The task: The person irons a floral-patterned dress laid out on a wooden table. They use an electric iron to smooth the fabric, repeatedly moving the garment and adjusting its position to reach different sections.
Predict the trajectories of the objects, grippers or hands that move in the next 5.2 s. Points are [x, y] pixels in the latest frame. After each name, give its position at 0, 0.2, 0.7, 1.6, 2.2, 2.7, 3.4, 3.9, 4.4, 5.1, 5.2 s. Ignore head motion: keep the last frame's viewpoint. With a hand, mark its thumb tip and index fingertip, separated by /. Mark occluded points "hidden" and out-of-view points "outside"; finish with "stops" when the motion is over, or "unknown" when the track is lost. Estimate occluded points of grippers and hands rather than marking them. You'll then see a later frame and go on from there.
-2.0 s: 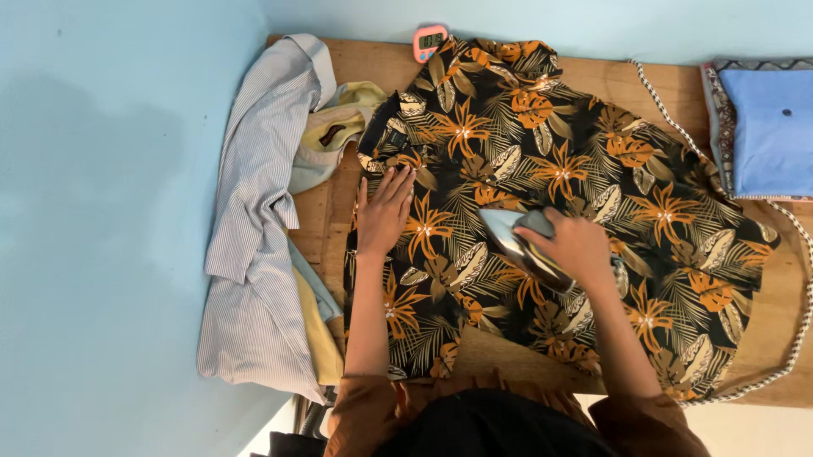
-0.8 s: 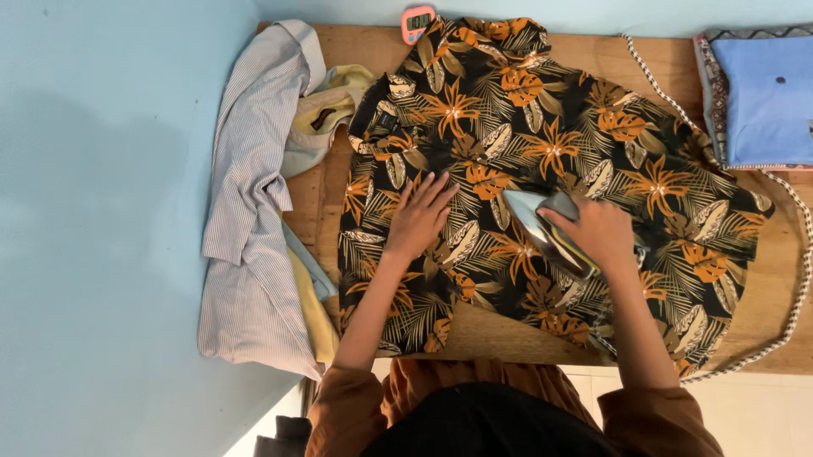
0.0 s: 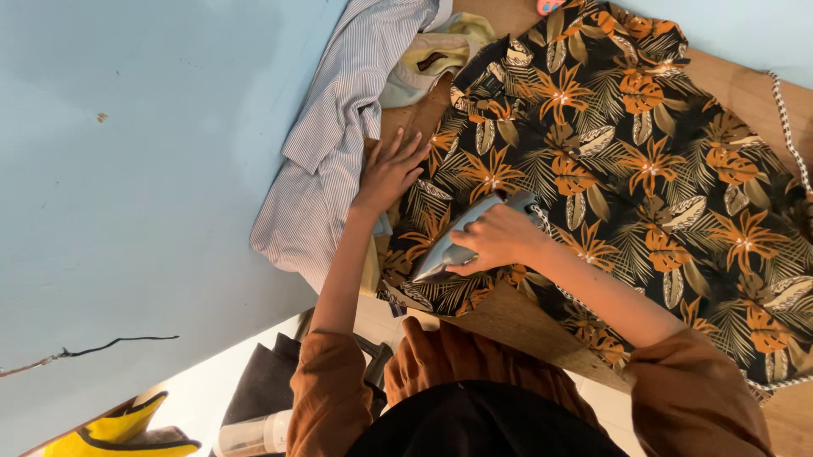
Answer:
blue-gray electric iron: [467, 237] [460, 222] [463, 215] [485, 219] [524, 245] [500, 262] [583, 280] [558, 265] [567, 258] [592, 251] [603, 257]
left hand: [420, 173]/[427, 146] [420, 173]/[428, 146] [420, 172]/[429, 145] [420, 175]/[429, 148] [417, 174]/[425, 149] [414, 170]/[422, 143] [413, 171]/[423, 143] [513, 181]/[527, 156] [513, 179]/[528, 152] [510, 180]/[523, 161] [508, 180]/[522, 162]
right hand: [453, 267]/[464, 234] [440, 239]/[460, 210] [432, 229]/[459, 202] [462, 228]/[491, 209] [510, 258]/[542, 238] [480, 302]/[499, 264] [567, 274]/[605, 271] [539, 263]/[573, 255] [548, 248]/[582, 251] [579, 231]/[613, 233] [586, 238]/[619, 240]

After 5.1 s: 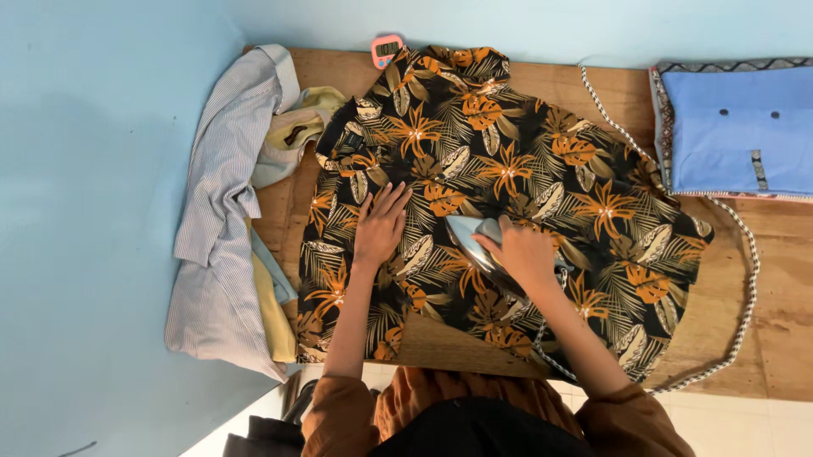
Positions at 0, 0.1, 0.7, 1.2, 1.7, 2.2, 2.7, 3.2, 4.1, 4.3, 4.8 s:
blue-gray electric iron: [495, 253] [506, 255] [524, 251] [528, 244] [541, 256] [581, 269] [552, 278] [524, 300] [543, 273] [581, 266] [581, 257]
left hand: [403, 212]/[409, 191] [401, 212]/[408, 193] [397, 217]/[403, 196] [396, 217]/[402, 195] [398, 215]/[404, 192] [462, 232]/[457, 203] [439, 233]/[441, 207] [432, 234]/[435, 209] [473, 221]/[468, 194] [471, 221]/[467, 194] [512, 225]/[516, 201]
right hand: [476, 239]/[509, 230] [483, 243]/[516, 234] [499, 242]/[530, 225] [502, 233]/[533, 219] [518, 244]/[546, 228] [557, 258]/[587, 247] [534, 281]/[544, 253] [502, 315]/[508, 285] [526, 263]/[551, 243] [559, 255]/[587, 242] [563, 243]/[591, 229]

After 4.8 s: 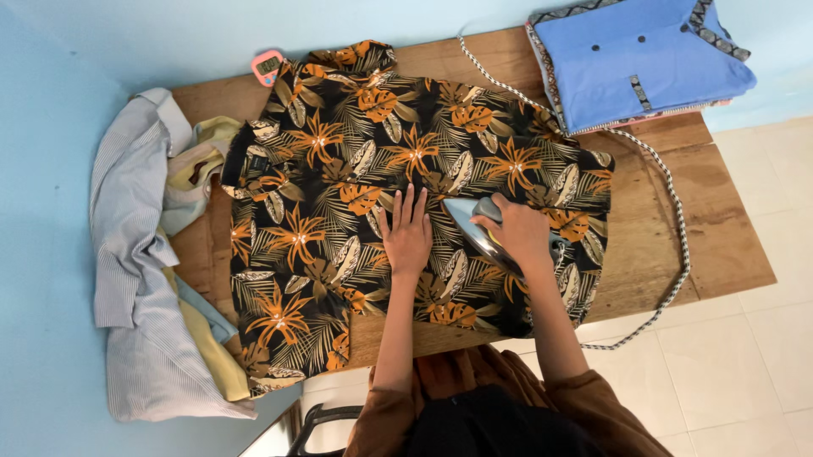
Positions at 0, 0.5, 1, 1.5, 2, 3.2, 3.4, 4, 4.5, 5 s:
blue-gray electric iron: [493, 230] [536, 232] [550, 230] [486, 266] [464, 280] [716, 213] [719, 221] [688, 229] stops
black and orange floral garment: [413, 203] [413, 203] [413, 203] [413, 203] [413, 203] [413, 203] [413, 203] [413, 203] [414, 217] [395, 236]
left hand: [425, 215]/[422, 190] [425, 216]/[422, 191] [423, 216]/[421, 191] [389, 224]/[381, 199] [389, 225]/[382, 199] [565, 246]/[579, 216] [590, 250]/[609, 220] [301, 264]/[273, 240] [276, 293]/[239, 281] [222, 356]/[221, 325]
right hand: [471, 221]/[497, 201] [515, 221]/[537, 205] [528, 225]/[549, 211] [464, 273]/[473, 248] [442, 299]/[453, 269] [764, 223]/[765, 218] [756, 237]/[766, 233] [477, 327]/[485, 282] [458, 321]/[454, 290] [540, 303]/[515, 278]

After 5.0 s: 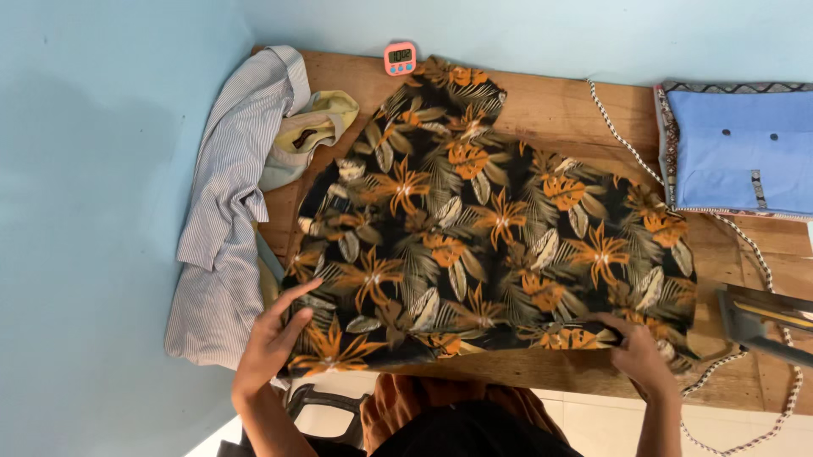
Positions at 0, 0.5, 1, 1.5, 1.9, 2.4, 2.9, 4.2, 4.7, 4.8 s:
black and orange floral garment: [489, 241] [480, 272] [499, 214] [500, 188] [507, 177] [512, 169] [496, 269] [485, 271] stops
left hand: [319, 308]/[323, 278] [308, 257]/[315, 227] [321, 223]/[302, 199] [323, 157]/[278, 115] [365, 192]/[328, 158] [379, 122]/[353, 80] [333, 317]/[339, 287] [400, 315]/[389, 283] [440, 215]/[433, 188] [439, 216]/[433, 189]
right hand: [611, 347]/[589, 315] [661, 311]/[640, 293] [552, 305]/[560, 261] [615, 200]/[621, 198] [532, 228]/[545, 198] [573, 189]/[567, 187] [540, 343]/[536, 342] [432, 234]/[434, 198] [518, 220]/[527, 190] [570, 225]/[585, 198]

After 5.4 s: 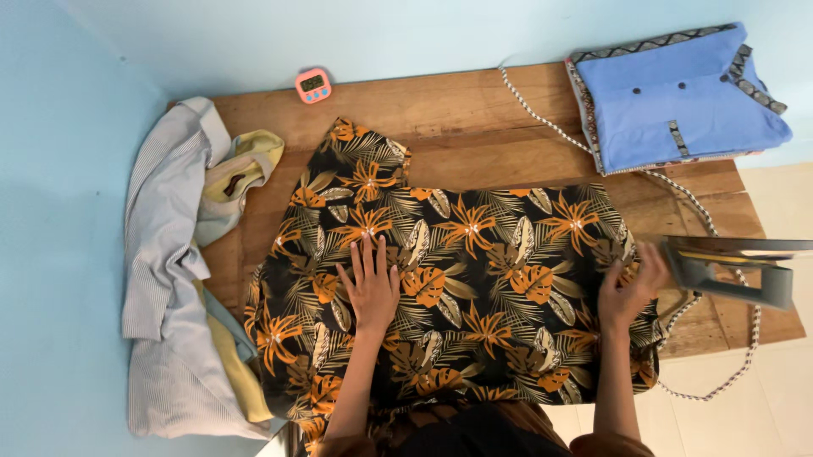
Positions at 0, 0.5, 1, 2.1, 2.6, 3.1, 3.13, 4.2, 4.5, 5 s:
blue-gray electric iron: [724, 267] [735, 249] [463, 169] [367, 171] [370, 175] [365, 166] [364, 164] [364, 172] [367, 149] [381, 136]
left hand: [394, 265]/[381, 236] [533, 263]/[537, 231] [331, 216]/[318, 200] [320, 215]/[284, 202] stops
right hand: [618, 262]/[644, 245] [777, 266]/[812, 269] [455, 171]/[475, 151] [335, 166]/[352, 143] [345, 176]/[358, 148] [336, 160]/[353, 136] [336, 160]/[352, 135] [335, 179]/[355, 150] [329, 140]/[352, 116] [349, 130]/[366, 98]

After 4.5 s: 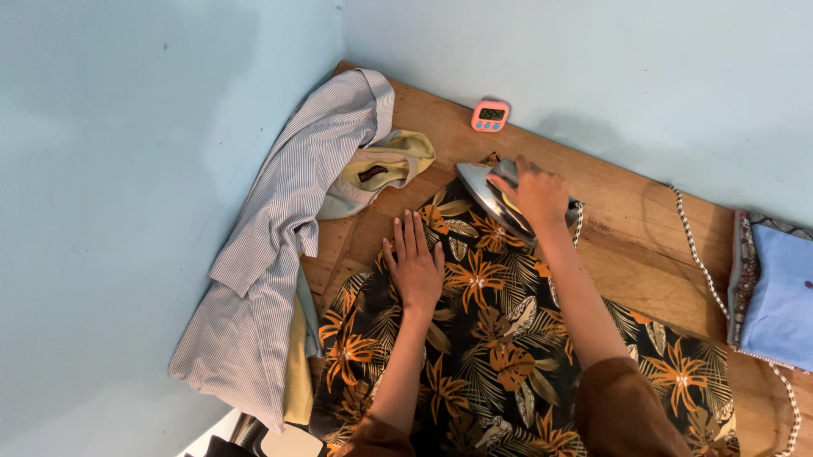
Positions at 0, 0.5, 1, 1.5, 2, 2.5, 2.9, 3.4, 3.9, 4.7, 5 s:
blue-gray electric iron: [508, 199] [527, 193] [491, 223] [496, 199] [499, 268] [452, 296] [460, 284] [448, 302] [466, 299] [493, 316] [487, 332]
black and orange floral garment: [504, 340] [504, 340] [504, 340] [504, 340] [502, 342] [508, 366] stops
left hand: [438, 244]/[414, 215] [438, 243]/[414, 215] [436, 243]/[410, 216] [433, 245]/[408, 216] [415, 231]/[402, 222] [365, 276]/[336, 257] [352, 297]/[348, 278] [348, 294]/[344, 275] [343, 294]/[339, 274] stops
right hand: [489, 178]/[521, 166] [510, 177]/[542, 156] [471, 220]/[500, 197] [479, 180]/[512, 167] [489, 261]/[524, 238] [435, 290]/[462, 267] [437, 273]/[469, 250] [428, 300]/[452, 264] [444, 282]/[478, 258] [478, 303]/[514, 287] [471, 322]/[504, 303]

